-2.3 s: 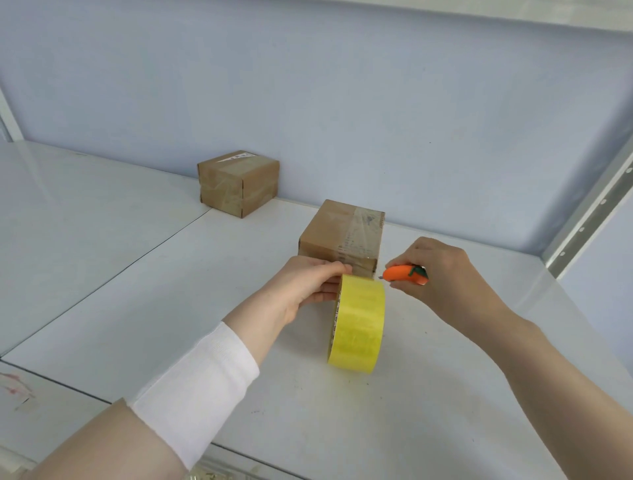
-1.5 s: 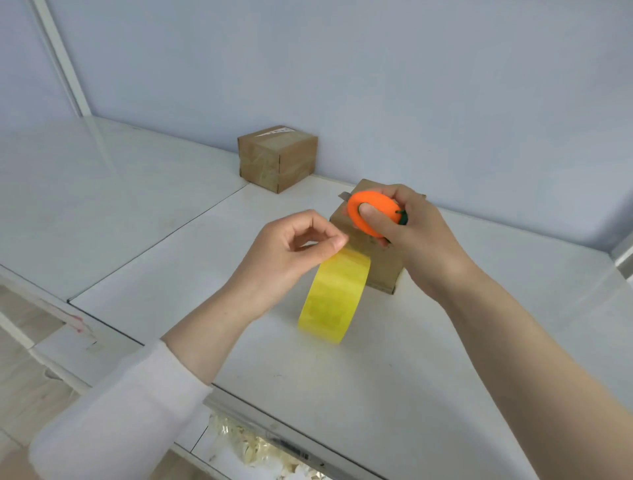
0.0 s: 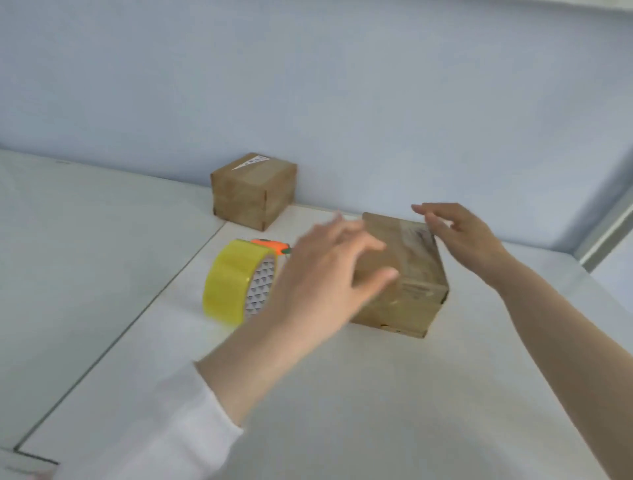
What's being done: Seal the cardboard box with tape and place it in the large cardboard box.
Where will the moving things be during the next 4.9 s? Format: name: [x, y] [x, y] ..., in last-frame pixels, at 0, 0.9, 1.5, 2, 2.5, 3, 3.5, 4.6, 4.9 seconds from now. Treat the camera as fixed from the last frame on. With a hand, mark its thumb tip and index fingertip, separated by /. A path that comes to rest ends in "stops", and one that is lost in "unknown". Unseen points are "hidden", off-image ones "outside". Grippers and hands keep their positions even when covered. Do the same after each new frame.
small taped cardboard box: [396, 275] [428, 315] [446, 304] [468, 285] [451, 314] [456, 306] [450, 305] [452, 302] [476, 296]
left hand: [391, 265]/[376, 240] [462, 299]/[451, 254] [429, 275]/[437, 257] [439, 243]/[455, 226] [455, 254]/[453, 230] [432, 230]/[426, 196] [385, 246]/[406, 255] [391, 249]/[386, 253] [419, 239]/[437, 256]
right hand: [422, 214]/[408, 210] [464, 293]/[450, 250] [485, 308]/[473, 281] [502, 274]/[506, 257] [464, 260]/[454, 228] [512, 261]/[500, 219] [538, 293]/[468, 273] [531, 280]/[471, 279] [536, 278]/[487, 271]

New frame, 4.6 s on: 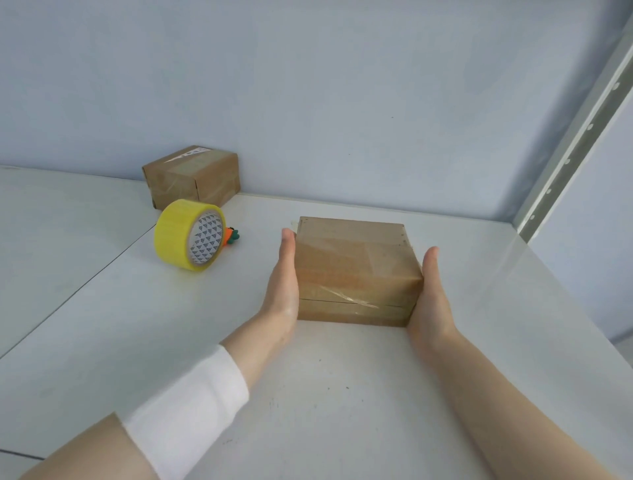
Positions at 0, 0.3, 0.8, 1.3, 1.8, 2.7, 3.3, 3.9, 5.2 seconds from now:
small taped cardboard box: [356, 270] [358, 260] [352, 255] [350, 257] [355, 263] hidden hidden outside outside
left hand: [285, 223]/[304, 231] [302, 210]/[334, 228] [332, 203]/[342, 177] [358, 208]/[361, 188] [367, 286]/[366, 212] unknown
right hand: [426, 244]/[388, 250] [404, 238]/[383, 238] [387, 211]/[387, 192] [357, 212]/[357, 189] [363, 283]/[363, 203] unknown

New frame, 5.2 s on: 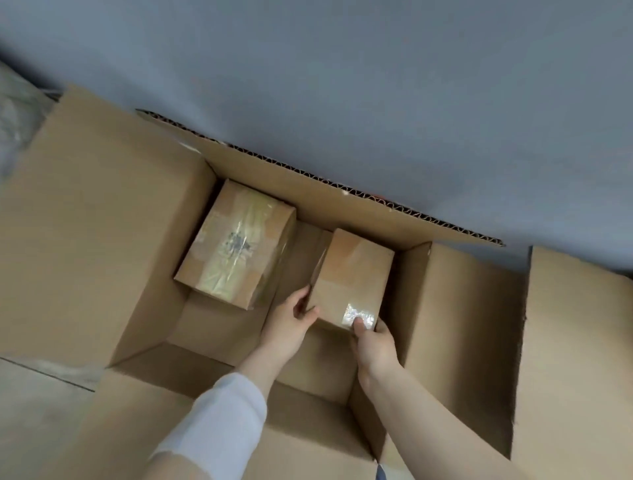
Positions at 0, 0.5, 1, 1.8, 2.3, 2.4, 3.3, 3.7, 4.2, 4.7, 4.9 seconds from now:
left hand: [318, 307]/[308, 284] [327, 297]/[303, 279] unknown
right hand: [354, 319]/[359, 313] [358, 302]/[354, 317] unknown

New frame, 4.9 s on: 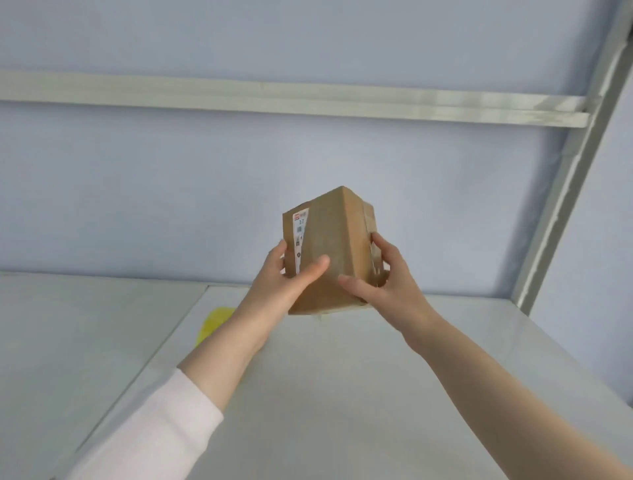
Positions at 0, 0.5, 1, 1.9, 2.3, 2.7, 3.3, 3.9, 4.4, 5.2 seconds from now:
small cardboard box with torn white label and hole: [331, 251] [417, 309] [412, 374] [405, 424] [387, 408] [371, 412] stops
yellow tape roll: [220, 329] [220, 329] [220, 329] [220, 329] [220, 329] [220, 329] [228, 354] [167, 393] [199, 383] [374, 367]
orange carrot-shaped cutter: [254, 336] [254, 336] [254, 336] [254, 336] [254, 336] [254, 336] [254, 336] [246, 330] [250, 307] [461, 295]
left hand: [329, 252]/[309, 235] [386, 298]/[405, 301] [393, 395]/[378, 305] [364, 370]/[377, 358] [372, 377]/[371, 368] [342, 369]/[348, 369] [246, 312]/[241, 322] [171, 341]/[156, 336] [206, 320]/[191, 329] [381, 283]/[359, 297]
right hand: [335, 277]/[369, 230] [483, 334]/[444, 281] [469, 323]/[449, 272] [447, 376]/[416, 356] [416, 385]/[405, 383] [395, 390]/[397, 389] [335, 300]/[334, 300] [205, 329]/[213, 326] [215, 304]/[212, 292] [457, 286]/[453, 287]

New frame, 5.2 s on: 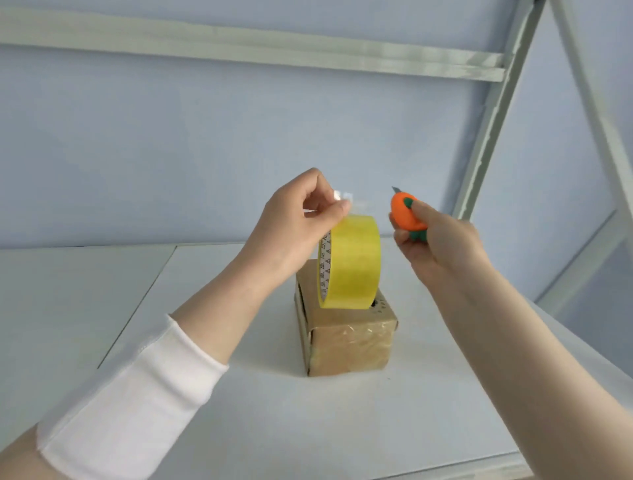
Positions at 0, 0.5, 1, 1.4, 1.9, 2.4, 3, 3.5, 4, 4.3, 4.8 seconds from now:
small cardboard box with torn white label and hole: [344, 322] [344, 322] [344, 322] [344, 322] [344, 322] [346, 322] [342, 321] [326, 296] [327, 292] stops
yellow tape roll: [349, 262] [368, 275] [369, 267] [368, 249] [372, 283] [361, 270] [361, 268] [352, 245] [374, 274] [382, 340] [374, 332]
orange carrot-shaped cutter: [408, 215] [419, 323] stops
left hand: [351, 200]/[335, 210] [352, 221]/[348, 224] [350, 214]/[352, 215] [355, 190]/[354, 186] [345, 203]/[338, 205] [346, 256]/[342, 259] [342, 255]/[335, 263] [322, 242]/[316, 250] [337, 237]/[329, 246] [336, 235]/[329, 249] [360, 246]/[353, 228]
right hand: [406, 205]/[403, 204] [415, 310]/[419, 297] [367, 272]/[349, 282] [367, 246]/[360, 263] [371, 262]/[366, 273] [371, 229]/[361, 263] [382, 236]/[361, 267] [354, 260]/[341, 279] [386, 248]/[375, 273] [383, 305]/[382, 340] [377, 293]/[366, 323]

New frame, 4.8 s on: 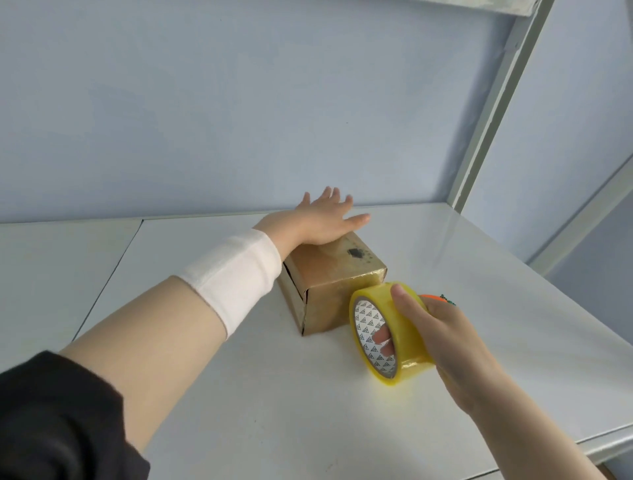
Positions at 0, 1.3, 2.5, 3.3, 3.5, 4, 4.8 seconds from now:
small cardboard box with torn white label and hole: [330, 274] [341, 270] [331, 273] [335, 271] [334, 270] [332, 269] [324, 248]
yellow tape roll: [392, 333] [398, 331] [394, 330] [392, 329] [391, 329] [392, 329] [402, 210]
left hand: [363, 220]/[352, 198] [380, 238]/[377, 220] [364, 229]/[351, 206] [371, 250]/[368, 227] [361, 225]/[350, 199] [345, 199]/[329, 173] [327, 184]/[327, 193]
right hand: [390, 281]/[378, 317] [379, 287]/[366, 308] [380, 287]/[361, 310] [378, 287]/[360, 310] [376, 287]/[361, 311] [379, 286]/[363, 310] [403, 145]/[373, 189]

